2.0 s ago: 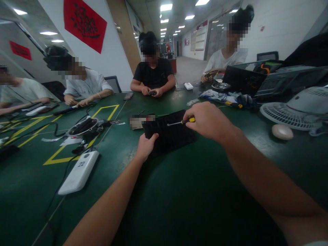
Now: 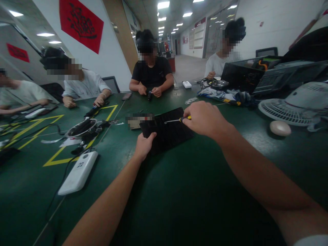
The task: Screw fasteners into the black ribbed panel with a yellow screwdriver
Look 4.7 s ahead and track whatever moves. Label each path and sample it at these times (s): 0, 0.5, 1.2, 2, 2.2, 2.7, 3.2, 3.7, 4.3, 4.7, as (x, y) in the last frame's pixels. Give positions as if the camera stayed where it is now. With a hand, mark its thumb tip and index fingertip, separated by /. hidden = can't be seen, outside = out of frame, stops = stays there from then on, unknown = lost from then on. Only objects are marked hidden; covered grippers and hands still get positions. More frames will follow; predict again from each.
right hand: (184, 119)/(185, 119) (188, 122)/(182, 119) (187, 122)/(182, 120) (191, 122)/(189, 115) (191, 120)/(190, 117) (190, 121)/(187, 118) (188, 122)/(187, 120) (187, 123)/(188, 122) (185, 121)/(190, 122) (184, 122)/(188, 121)

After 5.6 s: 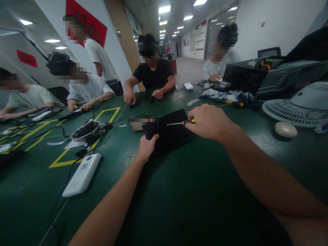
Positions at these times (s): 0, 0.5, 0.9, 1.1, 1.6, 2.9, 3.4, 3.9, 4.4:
right hand: (187, 124)/(190, 123) (186, 124)/(188, 123) (186, 122)/(186, 121) (185, 121)/(189, 123) (190, 127)/(187, 124) (192, 121)/(186, 119) (191, 122)/(184, 120) (187, 122)/(185, 121) (190, 126)/(185, 124)

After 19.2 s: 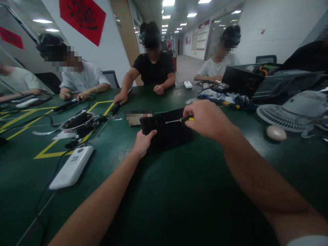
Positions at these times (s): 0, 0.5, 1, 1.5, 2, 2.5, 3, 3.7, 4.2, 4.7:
yellow and black screwdriver: (183, 120) (183, 119) (184, 120) (209, 86) (219, 118) hidden hidden hidden hidden hidden
black ribbed panel: (167, 130) (167, 130) (167, 130) (168, 131) (169, 130) (171, 130) (180, 129) (194, 111) (199, 107) (212, 110)
left hand: (158, 131)/(153, 128) (157, 131)/(153, 128) (158, 131)/(153, 128) (158, 131)/(154, 128) (157, 130)/(156, 126) (158, 129)/(156, 125) (169, 138)/(167, 132) (170, 143)/(170, 136) (169, 144)/(170, 142) (169, 144)/(170, 143)
right hand: (190, 120)/(183, 119) (186, 119)/(184, 120) (188, 120)/(185, 119) (209, 90)/(206, 88) (221, 123)/(220, 118) (212, 121)/(211, 117) (170, 154)/(173, 135) (202, 123)/(202, 120) (207, 118)/(206, 115) (217, 111)/(216, 112)

